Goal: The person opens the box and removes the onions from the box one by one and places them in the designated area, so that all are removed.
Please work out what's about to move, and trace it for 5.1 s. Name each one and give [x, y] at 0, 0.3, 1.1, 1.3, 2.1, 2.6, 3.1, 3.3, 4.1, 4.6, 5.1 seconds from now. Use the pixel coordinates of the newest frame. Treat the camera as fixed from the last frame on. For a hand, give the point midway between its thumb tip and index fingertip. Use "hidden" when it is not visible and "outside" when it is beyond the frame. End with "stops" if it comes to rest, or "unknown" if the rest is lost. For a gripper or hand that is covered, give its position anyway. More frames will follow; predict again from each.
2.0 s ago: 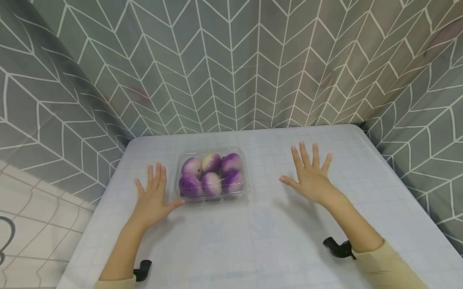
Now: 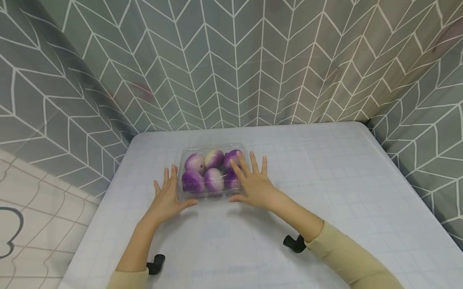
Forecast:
left hand: [182, 185] [182, 184] [179, 186] [176, 187] [177, 192] [178, 192] [177, 190] [175, 186] [186, 182] [198, 182] [216, 183]
right hand: [228, 180] [218, 182] [199, 186] [199, 185] [178, 182] [178, 180] [182, 188] [187, 189] [208, 180] [223, 179] [239, 180]

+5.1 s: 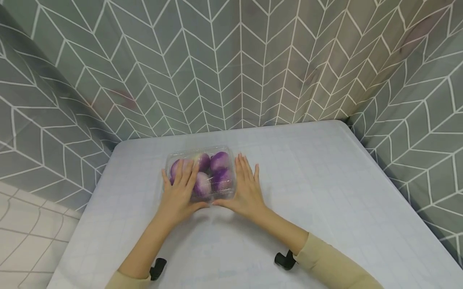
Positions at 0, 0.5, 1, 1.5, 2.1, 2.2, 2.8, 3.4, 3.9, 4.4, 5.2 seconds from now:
left hand: [201, 187] [210, 184] [218, 183] [219, 182] [219, 180] [220, 180] [226, 180] [229, 179] [232, 179] [227, 183] [196, 189]
right hand: [224, 183] [228, 181] [230, 183] [230, 184] [230, 192] [230, 192] [231, 190] [232, 191] [232, 193] [232, 193] [236, 186]

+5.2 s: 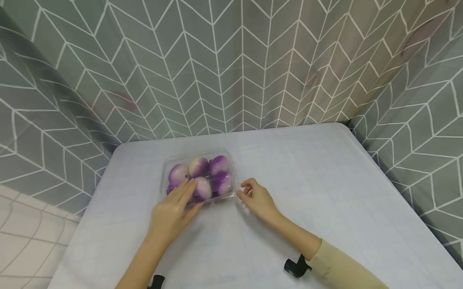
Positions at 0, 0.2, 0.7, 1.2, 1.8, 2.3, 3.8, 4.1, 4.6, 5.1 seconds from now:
dark purple onion: [222, 183] [222, 183] [222, 183] [222, 183] [222, 183] [222, 187] [222, 184] [224, 179] [228, 176] [236, 173]
left hand: [197, 193] [183, 191] [158, 190] [163, 200] [171, 202] [173, 203] [171, 199] [171, 199] unknown
right hand: [237, 190] [236, 176] [226, 138] [227, 155] [216, 176] [220, 187] [224, 190] [225, 182] [227, 179] [236, 175]

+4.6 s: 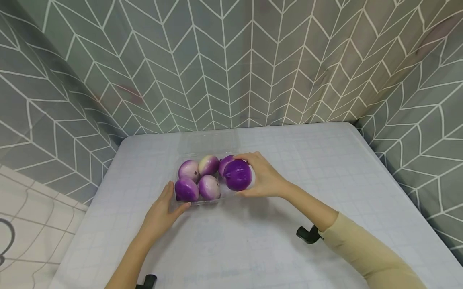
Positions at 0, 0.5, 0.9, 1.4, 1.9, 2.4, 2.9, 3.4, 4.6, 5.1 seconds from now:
dark purple onion: [238, 175] [246, 172] [259, 167] [277, 159] [286, 150] [280, 146] [272, 154] stops
right hand: [234, 177] [243, 174] [255, 170] [273, 160] [284, 152] [279, 147] [272, 155] [271, 155] [266, 152] [252, 156]

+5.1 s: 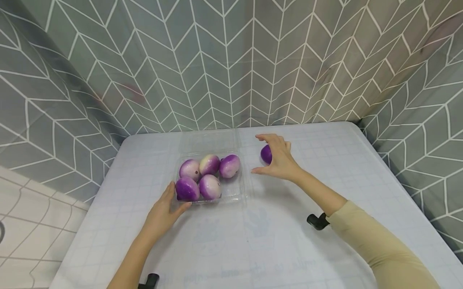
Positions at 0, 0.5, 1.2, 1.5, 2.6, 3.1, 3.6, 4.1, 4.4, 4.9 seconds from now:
light purple onion: [229, 166] [229, 166] [229, 166] [230, 166] [230, 166] [229, 166] [230, 166] [235, 166] [246, 162] [264, 153]
right hand: [253, 154] [236, 162] [225, 168] [227, 167] [227, 167] [227, 166] [227, 167] [234, 168] [245, 163] [263, 155]

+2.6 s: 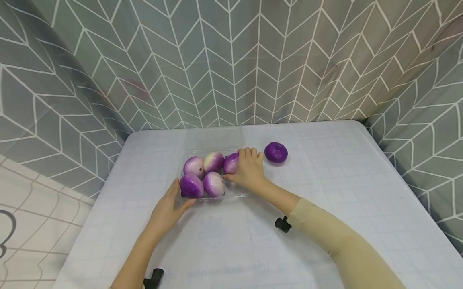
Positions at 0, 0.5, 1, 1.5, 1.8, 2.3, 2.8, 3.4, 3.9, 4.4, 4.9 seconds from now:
light purple onion: [234, 164] [233, 164] [234, 164] [239, 164] [250, 160] [268, 152] [284, 146] [294, 143] [298, 146] [300, 154] [299, 153]
right hand: [231, 165] [230, 164] [231, 165] [238, 166] [249, 161] [267, 153] [284, 146] [294, 144] [299, 147] [302, 154] [303, 154]

